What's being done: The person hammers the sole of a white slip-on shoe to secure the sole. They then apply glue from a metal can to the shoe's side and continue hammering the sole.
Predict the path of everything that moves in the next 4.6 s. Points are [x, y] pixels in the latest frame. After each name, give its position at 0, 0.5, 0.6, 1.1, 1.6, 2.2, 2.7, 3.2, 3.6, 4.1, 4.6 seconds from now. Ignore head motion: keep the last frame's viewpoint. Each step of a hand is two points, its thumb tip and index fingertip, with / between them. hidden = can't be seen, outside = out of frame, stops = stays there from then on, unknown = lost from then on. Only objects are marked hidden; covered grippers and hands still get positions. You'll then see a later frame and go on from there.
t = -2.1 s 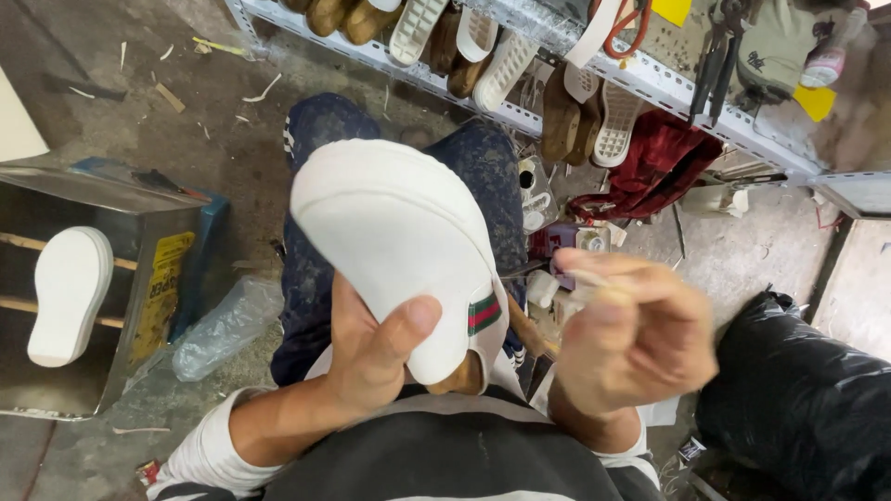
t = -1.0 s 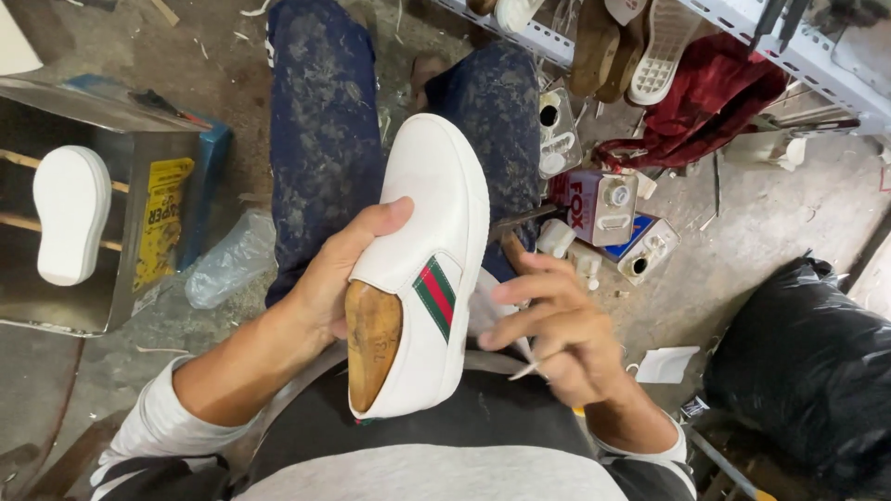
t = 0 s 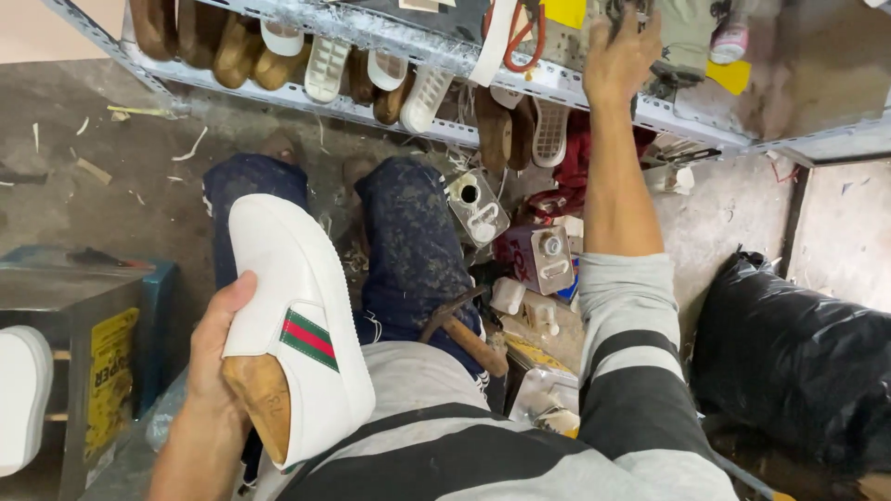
white slip-on shoe with green and red stripes: [295, 331] [326, 305] [332, 305] [344, 341] [347, 274] [360, 255] [362, 254] [365, 255] [361, 264] [361, 249] [363, 246]
cobbler's hammer with wooden handle: [461, 330] [461, 330] [461, 330] [456, 352] [471, 348] [519, 236] [511, 240] [491, 243] [511, 279] [502, 287] [493, 255]
left hand: [251, 280]/[290, 282] [290, 274]/[337, 276] [310, 282]/[335, 248] [358, 379]/[322, 264] [376, 290]/[375, 192] [359, 284]/[339, 232] [360, 278]/[342, 231] [368, 279]/[347, 236] [358, 286]/[343, 233] [366, 267]/[345, 221] [372, 264]/[351, 220]
right hand: [607, 22]/[629, 1] [445, 263]/[444, 255] [449, 285]/[446, 282] [478, 313]/[484, 302] [471, 351]/[485, 346] [494, 270]/[490, 243] [469, 277]/[469, 255] [463, 267]/[461, 251] [461, 258]/[459, 248] [474, 274]/[475, 249] [465, 268]/[469, 245]

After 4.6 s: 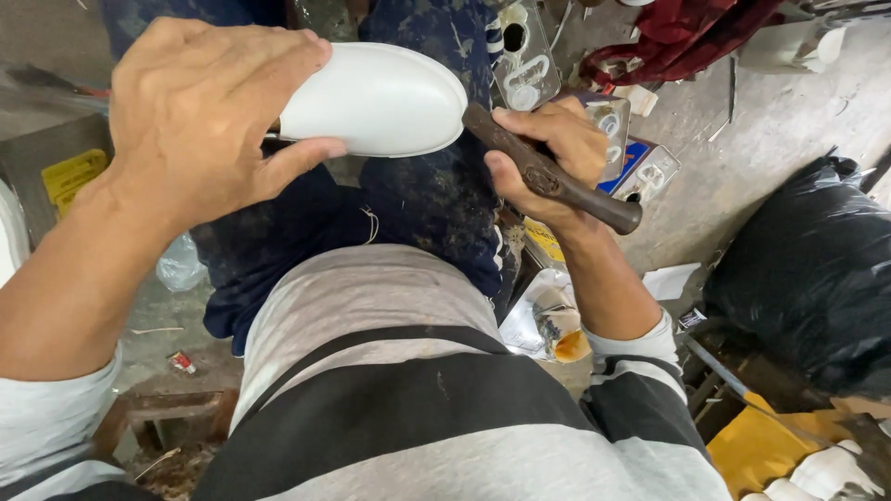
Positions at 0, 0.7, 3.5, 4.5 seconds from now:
white slip-on shoe with green and red stripes: [341, 100] hidden hidden [356, 54]
cobbler's hammer with wooden handle: [548, 174] hidden [537, 91] [516, 102]

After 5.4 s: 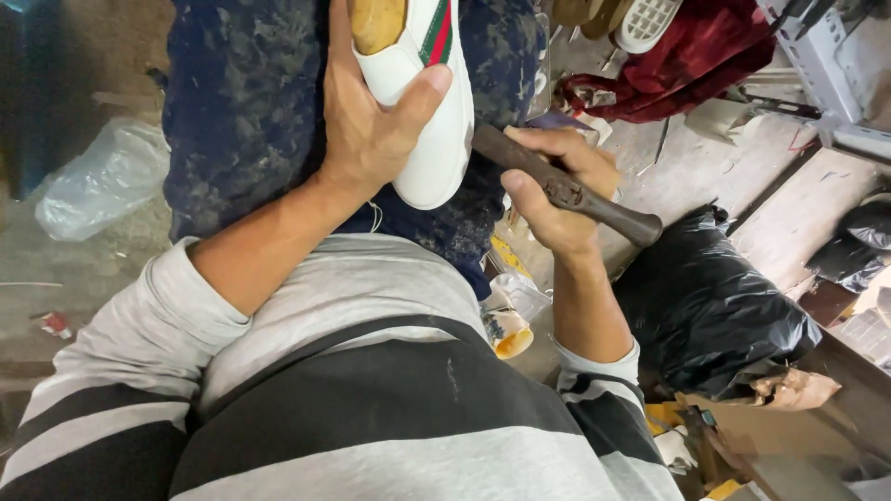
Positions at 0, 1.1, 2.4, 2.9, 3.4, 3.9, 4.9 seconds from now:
white slip-on shoe with green and red stripes: [425, 77] [427, 75] [413, 138] [414, 132] [407, 130] [400, 118] [400, 143]
cobbler's hammer with wooden handle: [565, 188] [577, 91] [529, 171] [544, 136] [512, 180] [513, 164] [506, 182]
left hand: [440, 73]/outside [442, 114]/outside [397, 74]/[378, 13] [397, 80]/[375, 11] [394, 76]/[366, 13] [393, 78]/[360, 13] [392, 83]/[365, 54]
right hand: [511, 169]/[516, 134] [499, 109]/[488, 98] [465, 154]/[464, 130] [465, 133]/[463, 115] [463, 151]/[482, 113] [448, 125]/[465, 104] [440, 169]/[442, 151]

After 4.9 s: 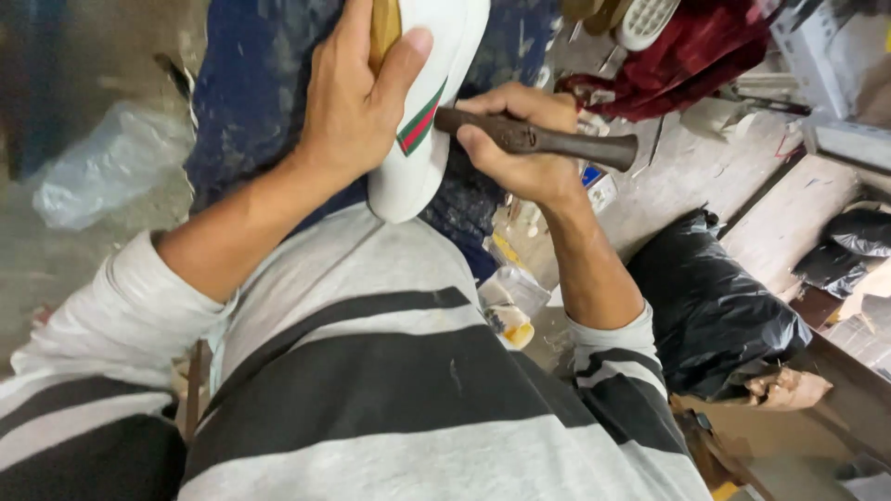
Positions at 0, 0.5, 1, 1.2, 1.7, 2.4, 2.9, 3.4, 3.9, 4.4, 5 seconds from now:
white slip-on shoe with green and red stripes: [425, 95] [428, 82] [426, 84] [426, 79] [425, 68] [432, 44] [433, 43] [433, 28] [447, 79] outside [530, 2]
cobbler's hammer with wooden handle: [529, 138] [536, 131] [600, 78] [572, 118] [541, 121] [574, 75] [629, 28] [600, 49] outside [607, 136] [679, 38]
left hand: [422, 28]/outside [425, 35]/outside [427, 38]/outside [426, 32]/outside [428, 28]/outside [436, 20]/outside [435, 22]/outside [437, 23]/outside [447, 52]/outside outside outside
right hand: [463, 122]/[464, 107] [472, 110]/[481, 84] [507, 86]/[505, 59] [519, 86]/[525, 56] [485, 93]/[506, 54] [506, 46]/[520, 18] [539, 20]/outside [526, 21]/outside outside [563, 96]/[580, 57] [570, 45]/[556, 29]

